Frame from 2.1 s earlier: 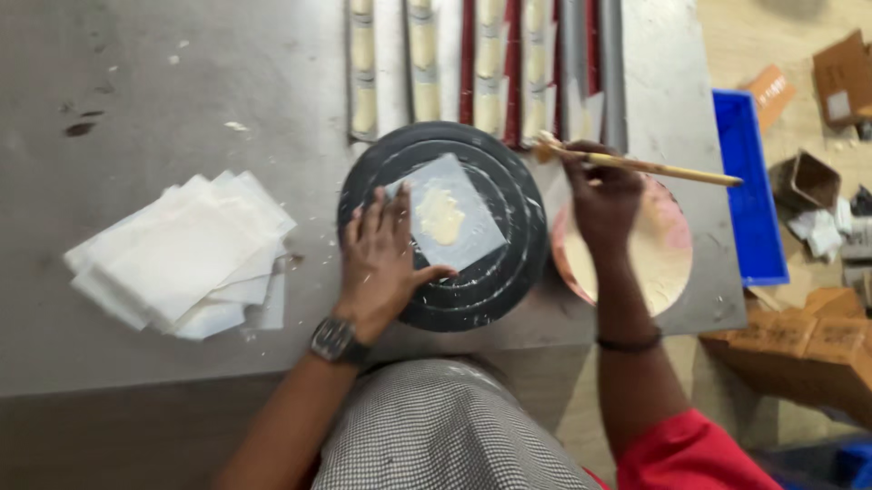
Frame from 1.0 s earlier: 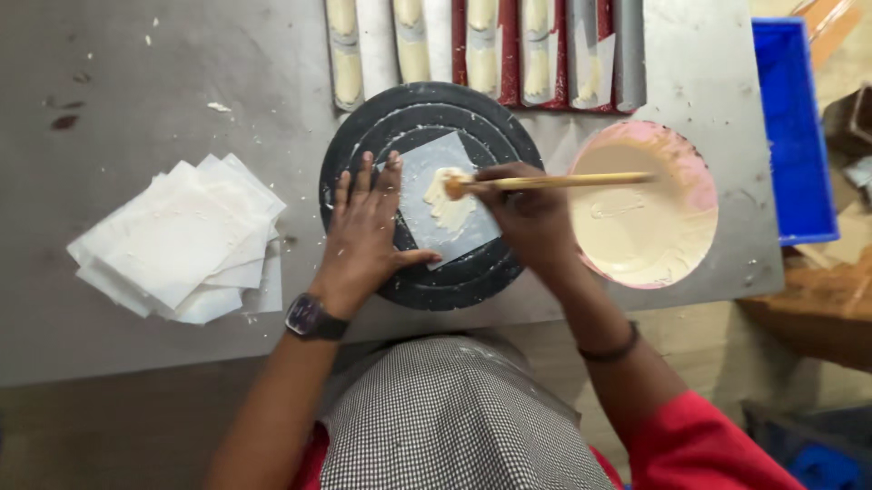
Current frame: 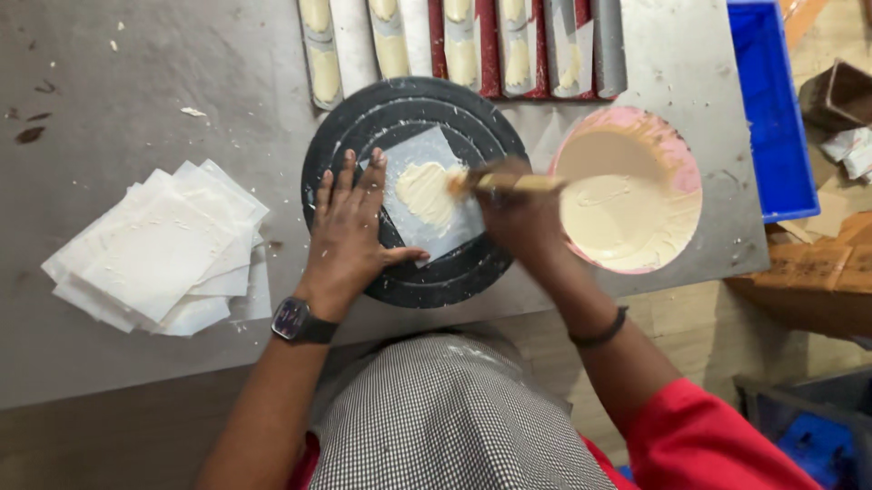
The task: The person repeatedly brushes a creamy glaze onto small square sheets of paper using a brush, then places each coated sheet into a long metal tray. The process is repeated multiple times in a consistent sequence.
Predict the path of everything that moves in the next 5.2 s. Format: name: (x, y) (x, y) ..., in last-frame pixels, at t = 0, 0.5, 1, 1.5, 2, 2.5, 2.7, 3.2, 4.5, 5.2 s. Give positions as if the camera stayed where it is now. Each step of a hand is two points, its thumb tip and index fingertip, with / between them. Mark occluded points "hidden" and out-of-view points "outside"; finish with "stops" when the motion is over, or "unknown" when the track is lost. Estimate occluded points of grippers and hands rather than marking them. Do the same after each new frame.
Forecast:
wooden-handled brush: (507, 182) (666, 185) (729, 218) (432, 163) (455, 169) (531, 156) (600, 165) (700, 229) (445, 201) (539, 183)
square paper sheet: (431, 195) (423, 189) (414, 182) (415, 177) (414, 182) (418, 183) (417, 187) (412, 197) (423, 192) (425, 195)
left hand: (427, 262)/(377, 154) (416, 246)/(367, 156) (416, 240)/(376, 142) (436, 243)/(374, 146) (442, 247)/(376, 154) (436, 252)/(371, 156) (421, 265)/(353, 174) (408, 240)/(367, 153) (436, 259)/(376, 173) (432, 267)/(368, 174)
right hand: (467, 187)/(471, 182) (600, 193)/(600, 189) (681, 193)/(680, 185) (418, 169)/(421, 163) (438, 175)/(438, 168) (462, 167)/(464, 157) (531, 167)/(529, 154) (642, 208)/(645, 194) (444, 192)/(445, 186) (471, 188)/(474, 179)

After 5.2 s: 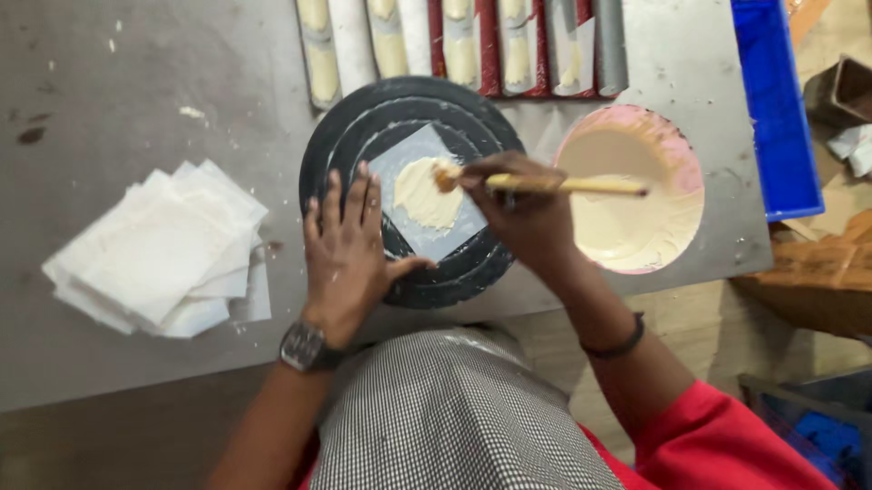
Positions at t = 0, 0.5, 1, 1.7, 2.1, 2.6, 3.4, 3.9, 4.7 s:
wooden-handled brush: (541, 184) (540, 177) (479, 138) (488, 192) (540, 178) (773, 214) (715, 207) stops
square paper sheet: (426, 193) (428, 185) (428, 183) (420, 186) (420, 185) (409, 185) (411, 181) (354, 204) (444, 175)
left hand: (434, 265)/(369, 172) (423, 225)/(396, 127) (431, 241)/(374, 148) (423, 240)/(369, 147) (411, 225)/(364, 140) (369, 154)/(357, 131) (365, 136)/(366, 127) (363, 226)/(368, 189) (393, 159)/(442, 165)
right hand: (472, 187)/(476, 177) (470, 177)/(477, 166) (443, 148)/(445, 140) (459, 183)/(460, 178) (478, 166)/(477, 154) (719, 200)/(706, 220) (468, 246)/(478, 212) (362, 273)/(381, 234) (493, 194)/(505, 197)

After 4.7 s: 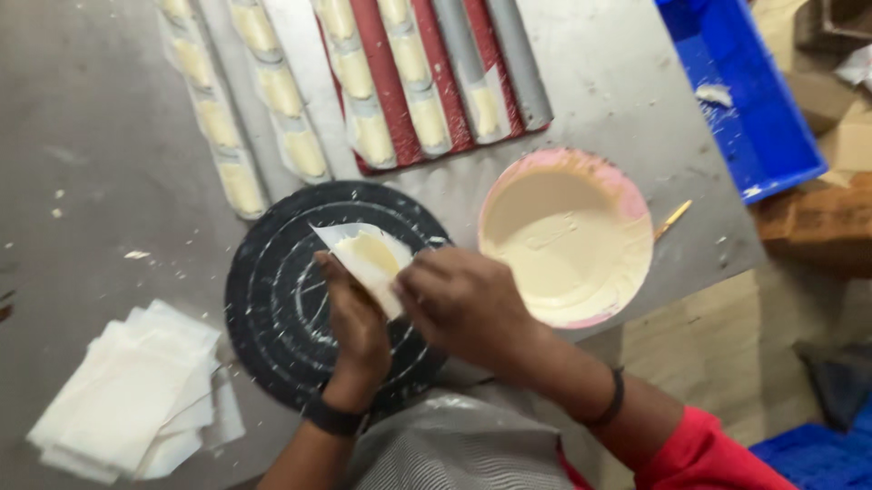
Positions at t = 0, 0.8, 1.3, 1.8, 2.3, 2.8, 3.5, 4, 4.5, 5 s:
wooden-handled brush: (659, 231) (659, 231) (659, 231) (659, 231) (659, 231) (658, 225) (603, 233) (723, 242) (428, 293) (377, 277)
square paper sheet: (371, 264) (484, 53) (473, 58) stops
square paper sheet: hidden (116, 392) (170, 355) (131, 344) (352, 286) (333, 290) (353, 290) (352, 293) (359, 283) (355, 285)
left hand: (314, 263)/(375, 247) (163, 416)/(198, 402) (181, 372)/(111, 346) (86, 338)/(87, 333) (330, 280)/(294, 252) (299, 288)/(274, 276) (330, 286)/(310, 273) (330, 294)/(307, 277) (389, 342)/(314, 260) (400, 337)/(314, 266)
right hand: (406, 289)/(420, 289) (471, 24)/(486, 15) (394, 294)/(393, 280) (338, 365)/(331, 312) (462, 241)/(492, 207) (631, 230)/(644, 245) (570, 252)/(575, 244) (686, 213)/(685, 196) (396, 298)/(399, 289) (366, 269)/(363, 265)

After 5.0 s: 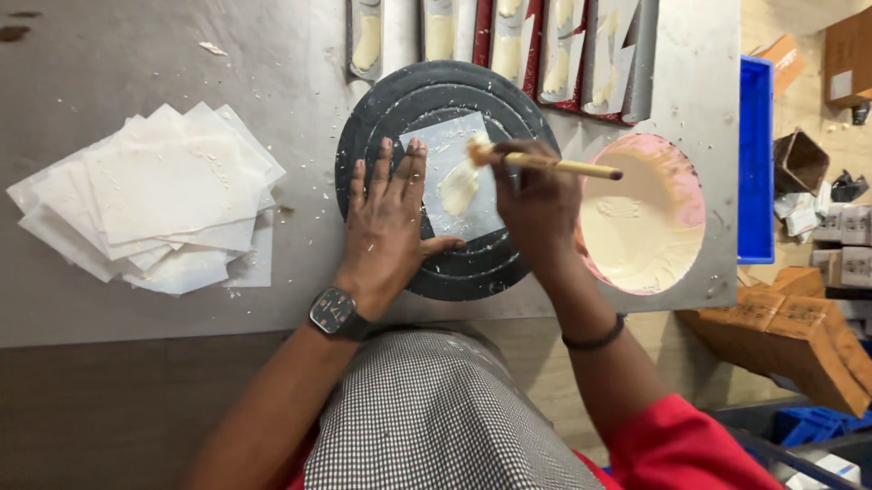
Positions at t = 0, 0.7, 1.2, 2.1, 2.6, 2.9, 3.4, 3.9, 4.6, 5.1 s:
wooden-handled brush: (546, 163) (700, 186) (730, 262) (511, 176) (539, 190) (716, 203) (733, 276) (554, 195) (511, 188) (593, 190)
black round turntable: (448, 180) (455, 181) (471, 181) (451, 178) (449, 178) (451, 179) (463, 182) (448, 180) stops
left hand: (462, 246)/(416, 145) (463, 273)/(407, 162) (443, 215)/(417, 142) (468, 242)/(420, 137) (463, 243)/(416, 135) (453, 258)/(398, 158) (440, 226)/(414, 134) (450, 236)/(402, 131) (456, 242)/(409, 134) (451, 246)/(403, 140)
right hand: (479, 166)/(484, 159) (637, 186)/(645, 180) (697, 230)/(699, 220) (477, 168)/(485, 164) (501, 186)/(505, 183) (640, 180)/(651, 174) (685, 232)/(699, 221) (483, 196)/(489, 185) (478, 176)/(480, 169) (525, 175)/(527, 167)

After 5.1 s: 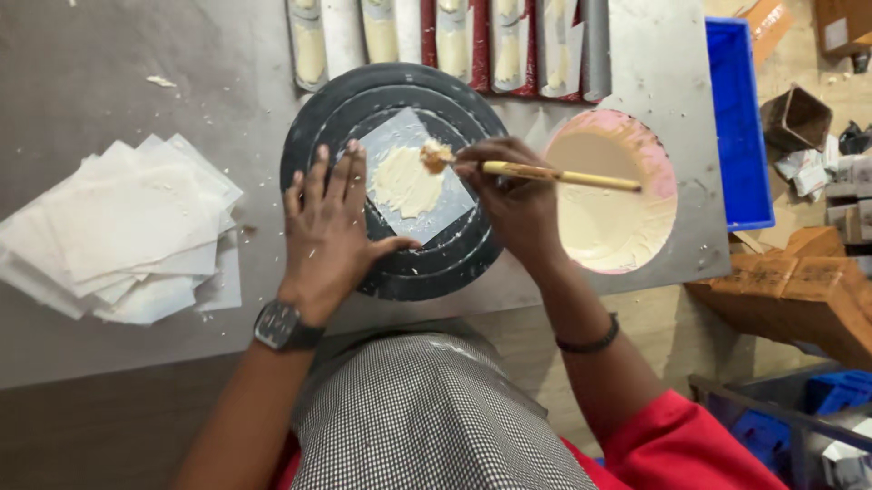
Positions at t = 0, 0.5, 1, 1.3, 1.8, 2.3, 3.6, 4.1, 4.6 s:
wooden-handled brush: (534, 171) (593, 213) (670, 199) (495, 165) (481, 144) (489, 160) (671, 224) (680, 221) (680, 221)
square paper sheet: (411, 178) (402, 185) (397, 184) (410, 181) (423, 179) (417, 179) (393, 182) (385, 180) (374, 208)
left hand: (416, 246)/(353, 146) (398, 234)/(348, 145) (397, 240)/(356, 131) (415, 245)/(360, 140) (421, 243)/(365, 139) (417, 245)/(366, 137) (366, 144)/(357, 121) (338, 154)/(351, 137) (327, 191)/(373, 179)
right hand: (476, 165)/(477, 157) (584, 210)/(580, 199) (644, 186)/(633, 177) (432, 179)/(437, 168) (442, 153)/(446, 147) (448, 169)/(451, 161) (663, 205)/(641, 223) (420, 238)/(416, 225) (398, 205)/(401, 177)

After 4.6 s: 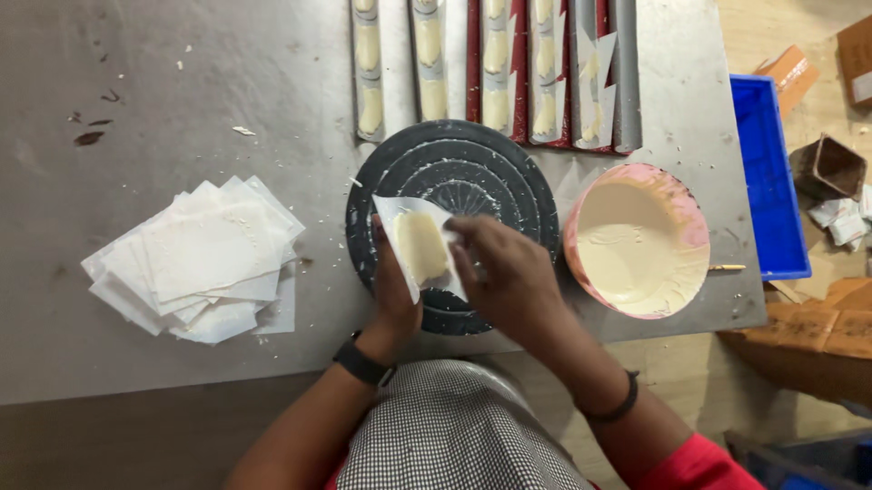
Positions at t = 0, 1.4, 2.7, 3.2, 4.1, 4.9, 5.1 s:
wooden-handled brush: (713, 268) (713, 268) (713, 268) (713, 268) outside (633, 244) (723, 271)
square paper sheet: (420, 246) (590, 20) (590, 20) (590, 20) (590, 20) (590, 20) hidden
square paper sheet: (207, 250) (207, 250) (337, 183) (457, 231) (452, 233) (461, 234) (461, 234)
left hand: (382, 230)/(420, 220) (462, 231)/(452, 227) (311, 206)/(282, 175) (427, 235)/(405, 190) (408, 225)/(394, 199) (425, 228)/(416, 207) (420, 229)/(412, 210)
right hand: (452, 248)/(456, 223) outside (469, 250)/(477, 217) (492, 252)/(521, 217) (795, 236)/(782, 242) (615, 244)/(614, 237) (671, 251)/(671, 234)

